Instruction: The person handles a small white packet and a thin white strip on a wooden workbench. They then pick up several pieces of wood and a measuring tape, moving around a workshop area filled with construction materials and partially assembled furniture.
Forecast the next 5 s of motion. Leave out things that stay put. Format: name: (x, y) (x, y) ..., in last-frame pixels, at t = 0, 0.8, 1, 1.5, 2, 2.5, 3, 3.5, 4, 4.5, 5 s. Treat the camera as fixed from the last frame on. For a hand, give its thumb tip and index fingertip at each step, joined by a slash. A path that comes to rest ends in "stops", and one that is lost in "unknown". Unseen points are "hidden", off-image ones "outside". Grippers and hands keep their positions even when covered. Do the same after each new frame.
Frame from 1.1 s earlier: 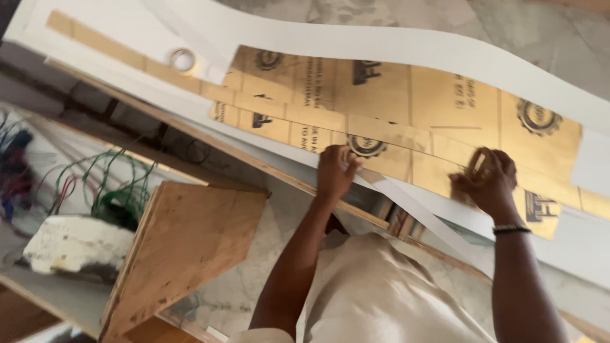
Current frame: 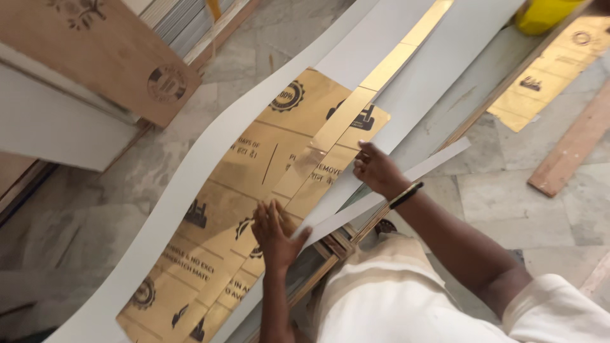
large gold printed laminate sheet: (253, 205) (296, 192) (281, 205) (307, 177) (312, 171) (263, 218) (385, 60) stops
long narrow gold laminate strip: (310, 162) (327, 147) (319, 166) (315, 163) (331, 165) (298, 204) (329, 164) stops
left hand: (308, 231)/(270, 204) (306, 236)/(276, 214) (309, 232)/(278, 210) (333, 231)/(290, 210) (341, 223)/(301, 206) (346, 230)/(299, 214) (334, 253)/(296, 234) (321, 252)/(314, 252) (321, 252)/(309, 251) (327, 236)/(329, 234) (317, 193)/(317, 190)
right hand: (362, 146)/(361, 150) (369, 154)/(368, 158) (380, 157)/(380, 164) (383, 165)/(395, 141) (381, 187)/(390, 151) (347, 212)/(341, 182) (351, 206)/(350, 184) (360, 222)/(363, 196) (432, 220)/(437, 204) (492, 157)/(490, 151) (581, 24)/(580, 22)

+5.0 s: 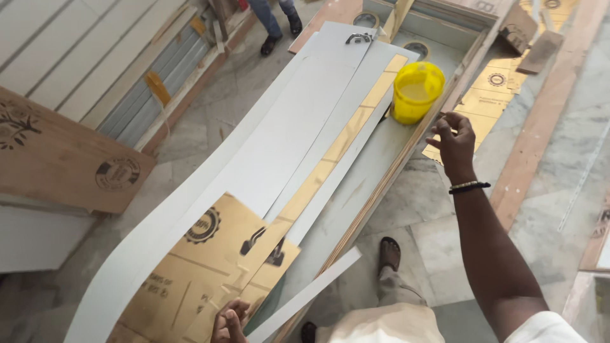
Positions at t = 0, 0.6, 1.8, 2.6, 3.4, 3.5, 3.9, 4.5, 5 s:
yellow plastic tub: (416, 92) (382, 138) (354, 176) (357, 182) (369, 173) stops
left hand: (233, 310)/(240, 300) (377, 233)/(323, 193) (367, 183)/(326, 155) (368, 186)/(330, 167) (380, 192)/(342, 160) (378, 192)/(340, 160) (386, 185)/(350, 158) (383, 190)/(347, 159) (384, 190)/(345, 159)
right hand: (442, 120)/(444, 115) (406, 115)/(392, 106) (353, 163)/(347, 163) (350, 175)/(344, 171) (373, 162)/(365, 161) (377, 163)/(362, 161) (382, 174)/(369, 168) (379, 168)/(370, 169) (378, 171)/(375, 169)

